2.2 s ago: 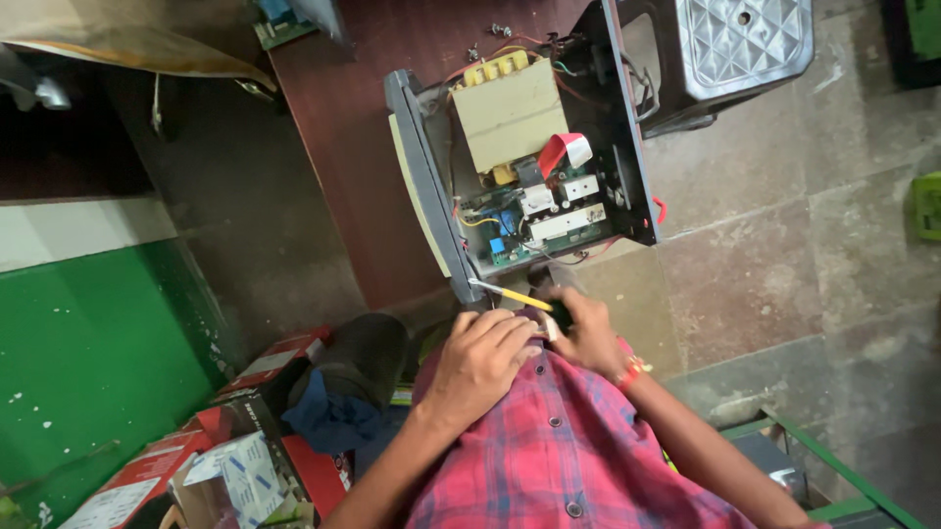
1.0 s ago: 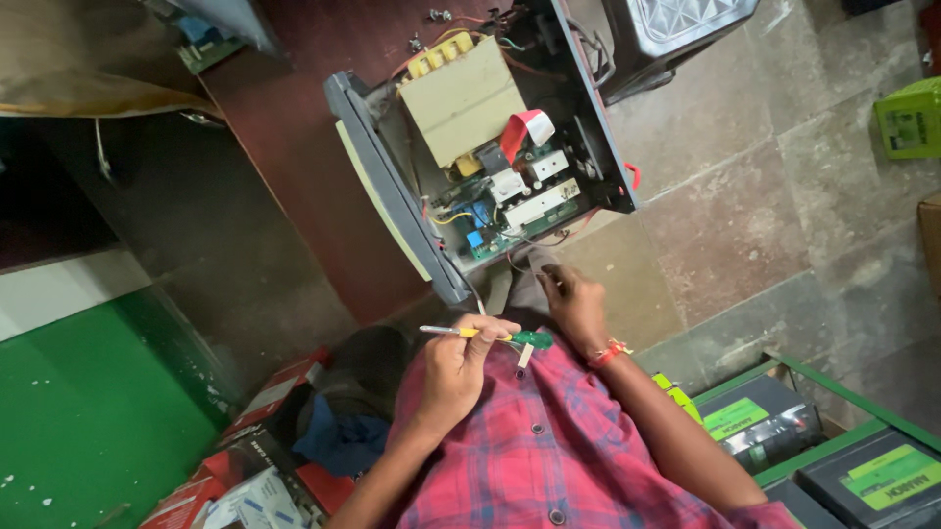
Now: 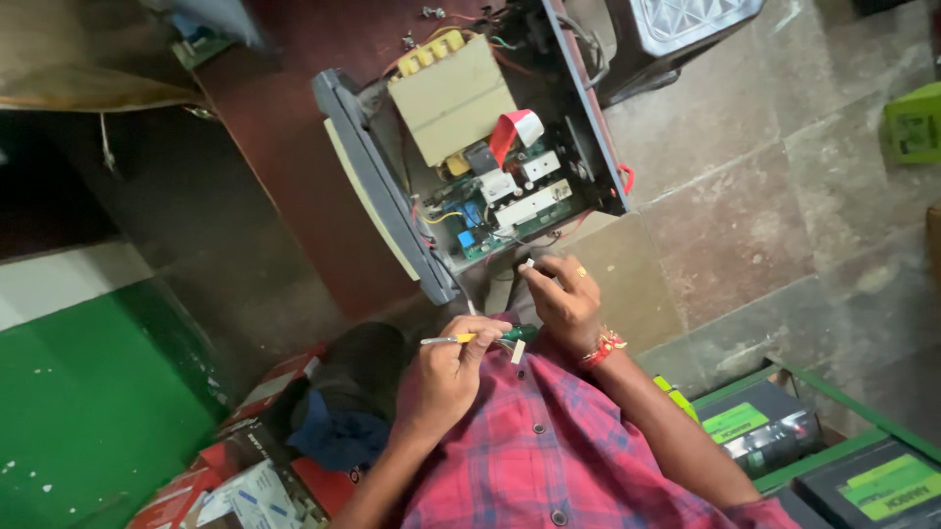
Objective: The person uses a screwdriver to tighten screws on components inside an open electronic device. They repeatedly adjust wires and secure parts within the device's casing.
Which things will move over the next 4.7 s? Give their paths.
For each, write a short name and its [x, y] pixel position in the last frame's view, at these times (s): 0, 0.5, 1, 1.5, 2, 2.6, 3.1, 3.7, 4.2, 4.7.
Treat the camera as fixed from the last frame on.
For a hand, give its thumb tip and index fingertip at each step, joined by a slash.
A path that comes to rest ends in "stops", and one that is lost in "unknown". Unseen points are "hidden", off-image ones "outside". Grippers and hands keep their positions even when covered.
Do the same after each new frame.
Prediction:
yellow screwdriver with green handle: [479, 338] [487, 332] [494, 327] [500, 322] [498, 325] [487, 316] hidden hidden hidden [506, 320]
black-sleeved cable with wide white connector: [473, 314] [476, 301] [476, 300] [481, 303] [484, 304] [489, 298] hidden hidden hidden [485, 303]
thin grey wire with small white plug: [518, 253] [503, 254] [498, 253] [496, 252] [499, 261] [490, 239] [488, 227] [492, 223] [498, 234] [508, 242]
left hand: [490, 325]/[500, 329] [504, 302]/[499, 269] [510, 295]/[508, 284] [510, 317]/[508, 283] [512, 326]/[505, 300] [517, 318]/[510, 297] [510, 319]/[502, 300] [516, 333]/[515, 327] [519, 329]/[519, 326] [523, 333]/[522, 333]
right hand: [534, 277]/[523, 267] [526, 276]/[511, 267] [520, 273]/[511, 258] [507, 269]/[502, 254] [510, 295]/[506, 273] [507, 268]/[491, 254] [505, 271]/[492, 252] [510, 249]/[509, 253] [509, 263]/[509, 254] [577, 249]/[583, 239]

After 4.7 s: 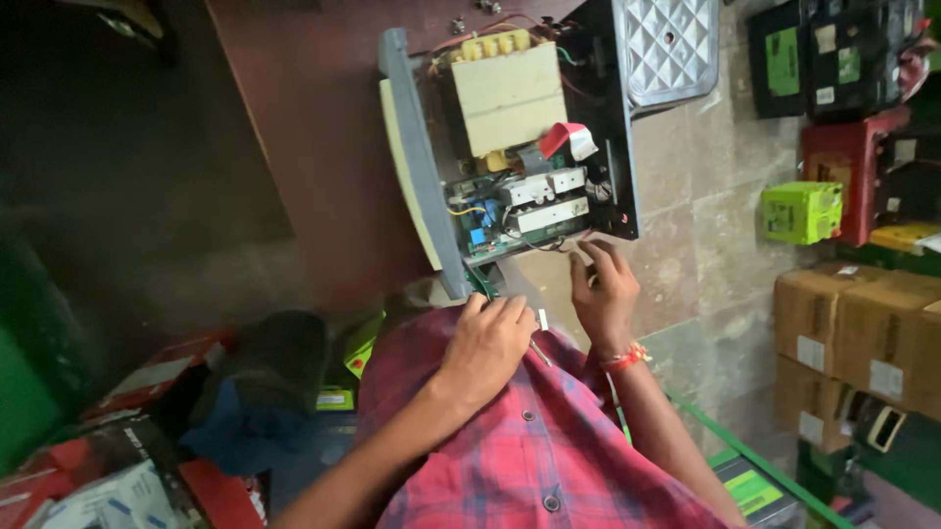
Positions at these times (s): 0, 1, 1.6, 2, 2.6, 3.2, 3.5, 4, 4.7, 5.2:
left hand: [525, 328]/[523, 329] [542, 324]/[540, 317] [539, 326]/[537, 313] stops
right hand: [574, 255]/[581, 246] [553, 239]/[558, 233] [553, 239]/[556, 230] [555, 239]/[554, 230] [557, 235]/[563, 228] [602, 259]/[601, 247] [555, 261]/[567, 247] [581, 251]/[580, 237] [614, 248]/[605, 236] [610, 252]/[601, 240]

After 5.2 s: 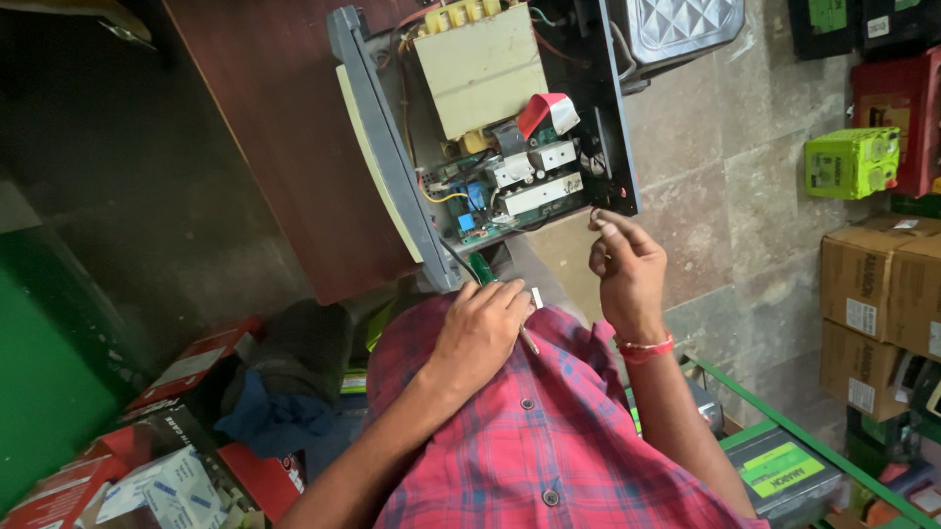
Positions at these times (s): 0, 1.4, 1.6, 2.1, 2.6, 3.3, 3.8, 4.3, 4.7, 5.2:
thin red and black wire with small plug: [594, 217] [575, 212] [574, 214] [575, 212] [574, 213] [571, 211] [567, 220] stops
right hand: [609, 230]/[599, 218] [546, 221]/[559, 217] [559, 216]/[570, 212] [562, 217]/[568, 209] [562, 214]/[568, 206] [559, 212]/[564, 211] [549, 231]/[558, 215] [547, 226]/[553, 220] [563, 228]/[566, 222] [556, 221]/[561, 217]

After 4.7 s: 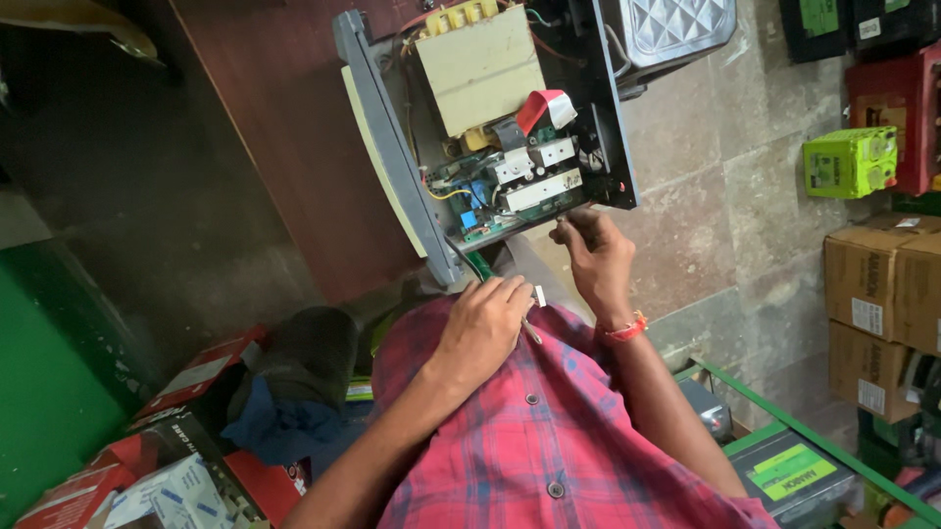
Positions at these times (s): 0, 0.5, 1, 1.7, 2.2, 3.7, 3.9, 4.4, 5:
yellow screwdriver with green handle: [506, 298] [506, 299] [507, 300] [507, 300] [508, 300] [391, 307] [348, 287] [303, 212] [327, 177]
black-sleeved cable with wide white connector: [481, 278] [483, 279] [485, 281] [484, 282] [485, 282] [492, 277] [492, 277] [499, 251] [485, 243]
left hand: [524, 306]/[526, 297] [524, 306]/[526, 299] [524, 308]/[528, 292] [520, 309]/[524, 298] [525, 309]/[527, 297] [374, 303]/[389, 278] [287, 287]/[303, 258] [264, 171]/[258, 162] [330, 151]/[301, 140]
right hand: [564, 223]/[567, 217] [557, 216]/[562, 211] [562, 220]/[560, 211] [564, 222]/[554, 210] [569, 231]/[551, 215] [535, 255]/[523, 223] [551, 282]/[512, 254] [487, 210]/[486, 187] [486, 205]/[487, 193]

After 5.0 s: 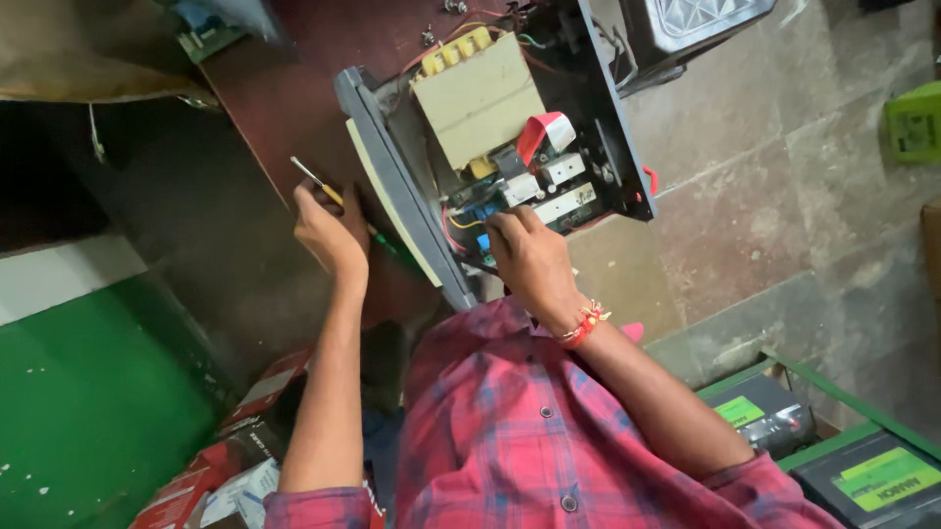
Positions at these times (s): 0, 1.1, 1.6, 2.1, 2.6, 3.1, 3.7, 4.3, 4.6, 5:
left hand: [350, 187]/[323, 180] [453, 180]/[452, 181] [466, 178]/[462, 175] [463, 201]/[455, 186] [454, 193]/[454, 199] [451, 196]/[452, 200] [457, 201]/[456, 199] [459, 204]/[458, 208] stops
right hand: [492, 233]/[492, 222] [485, 224]/[481, 209] [478, 219]/[479, 198] [482, 204]/[483, 189] [487, 203]/[485, 188] [494, 211]/[491, 200] [488, 213]/[493, 208] [495, 217]/[501, 201] [495, 218]/[501, 211] [486, 216]/[494, 207]

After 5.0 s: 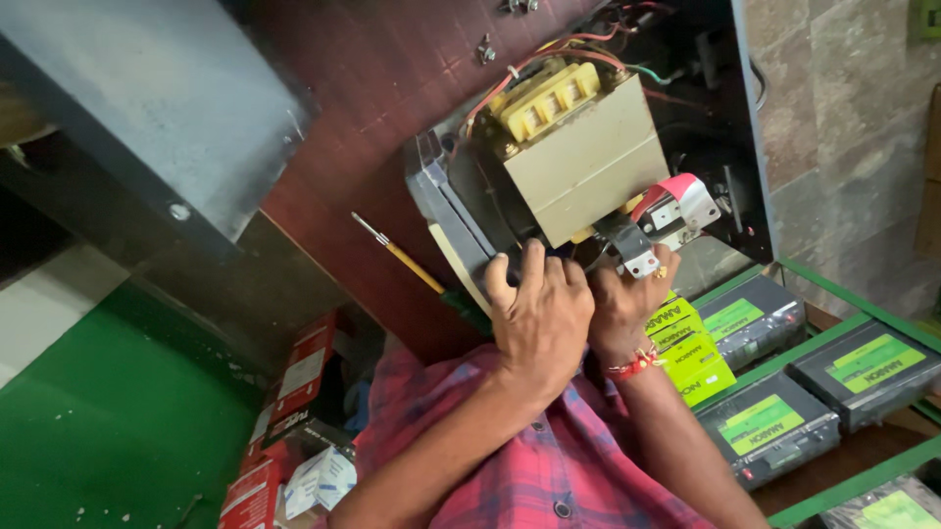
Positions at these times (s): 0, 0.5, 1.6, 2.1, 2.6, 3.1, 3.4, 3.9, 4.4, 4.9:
left hand: [568, 280]/[563, 281] [567, 280]/[564, 279] [582, 284]/[580, 271] [572, 298]/[564, 300] [563, 289]/[558, 297] [573, 294]/[571, 294] [575, 283]/[570, 283] [571, 279]/[568, 282] [571, 278]/[567, 284] [566, 274]/[558, 279]
right hand: [586, 272]/[598, 264] [592, 264]/[598, 250] [575, 306]/[581, 299] [593, 300]/[594, 295] [589, 304]/[596, 298] [591, 299]/[590, 289] [592, 294]/[590, 283] [590, 290]/[588, 285] [582, 296]/[586, 295] [573, 301]/[576, 296]

